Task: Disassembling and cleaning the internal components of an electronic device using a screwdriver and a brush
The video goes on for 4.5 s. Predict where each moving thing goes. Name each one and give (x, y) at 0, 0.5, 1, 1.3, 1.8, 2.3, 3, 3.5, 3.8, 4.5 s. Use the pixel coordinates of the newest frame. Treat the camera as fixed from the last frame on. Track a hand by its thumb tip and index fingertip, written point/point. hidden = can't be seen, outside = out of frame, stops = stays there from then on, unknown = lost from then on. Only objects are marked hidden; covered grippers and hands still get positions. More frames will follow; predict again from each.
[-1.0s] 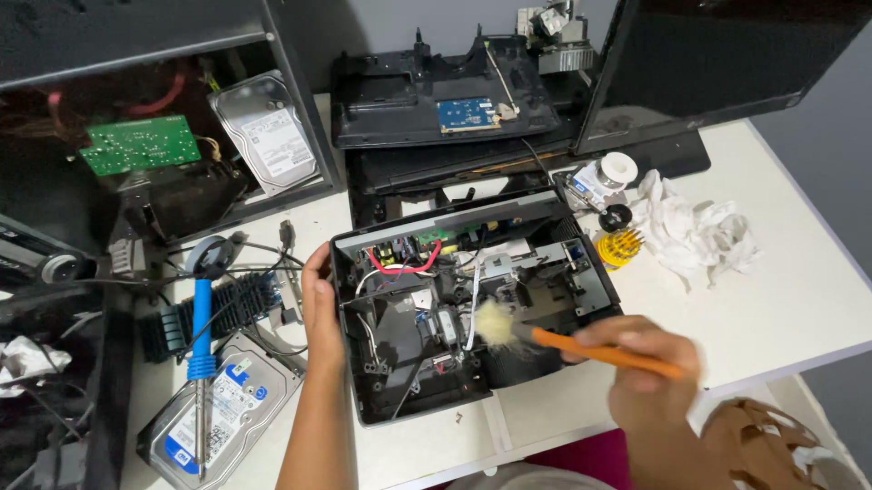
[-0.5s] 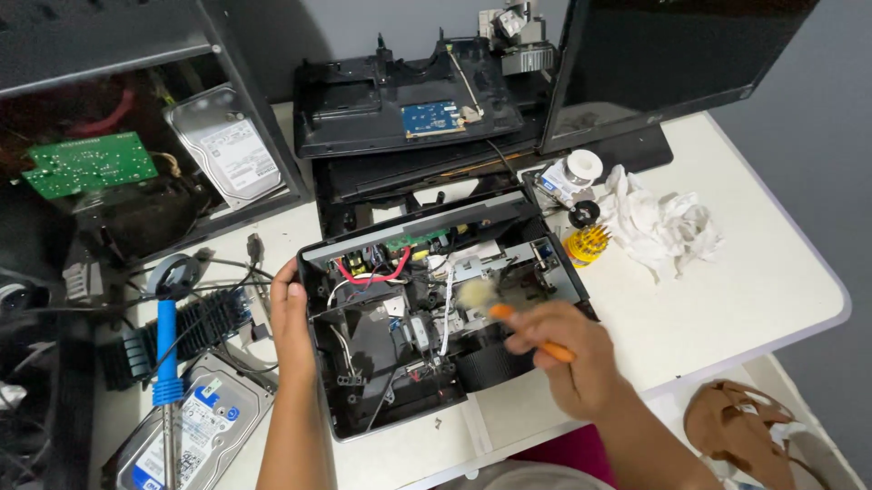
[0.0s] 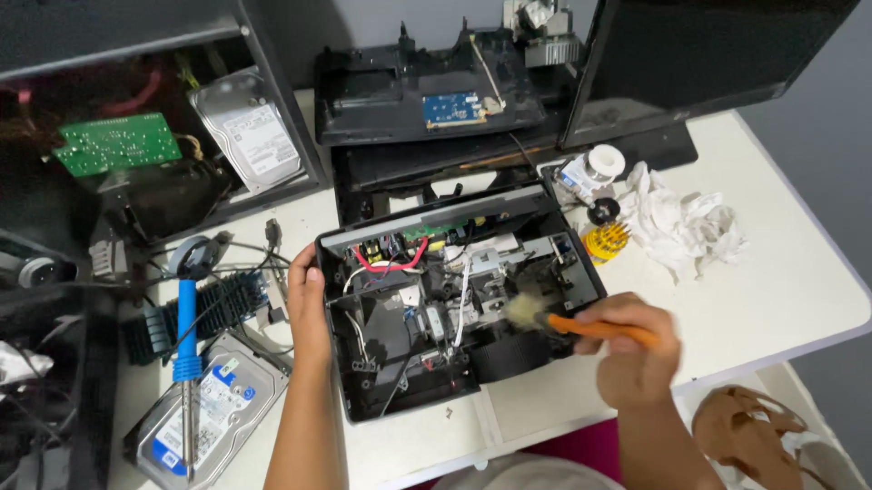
orange-handled brush: (579, 327) (554, 310) (572, 296) (556, 297) (542, 295) (578, 299) (575, 304) (604, 282) (546, 279) (584, 318)
left hand: (314, 272)/(315, 247) (326, 287)/(316, 245) (330, 289)/(318, 245) (311, 283)/(314, 245) (311, 274)/(317, 246) (325, 271)/(321, 243) (311, 298)/(318, 245) (286, 297)/(307, 235) (289, 293)/(309, 232) (326, 285)/(313, 233)
right hand: (624, 336)/(610, 314) (539, 315)/(542, 304) (591, 301)/(579, 295) (569, 294)/(561, 285) (540, 282)/(540, 270) (605, 293)/(605, 278) (614, 299)/(607, 287) (653, 303)/(659, 278) (588, 312)/(586, 304) (636, 338)/(633, 321)

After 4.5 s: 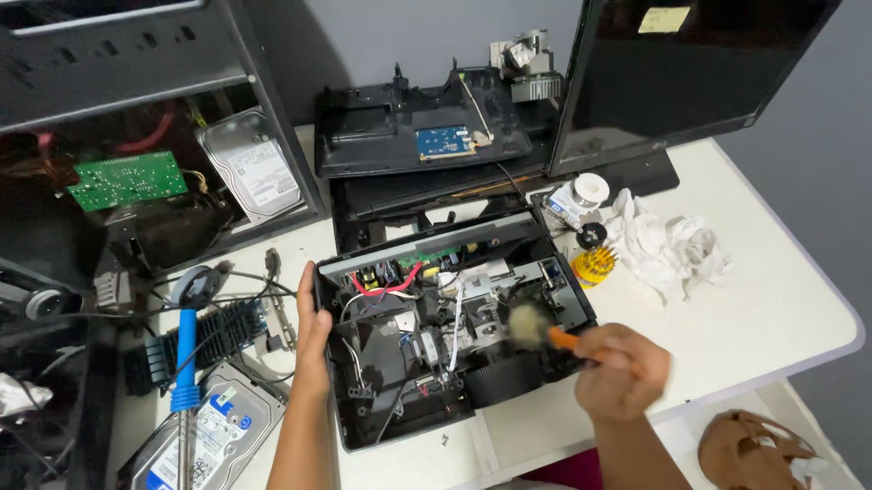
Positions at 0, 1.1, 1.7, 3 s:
orange-handled brush: (570, 342) (560, 315) (582, 294) (582, 294)
right hand: (620, 361)/(617, 344) (568, 282)/(571, 280) (482, 312)/(465, 313) (516, 311)/(504, 314)

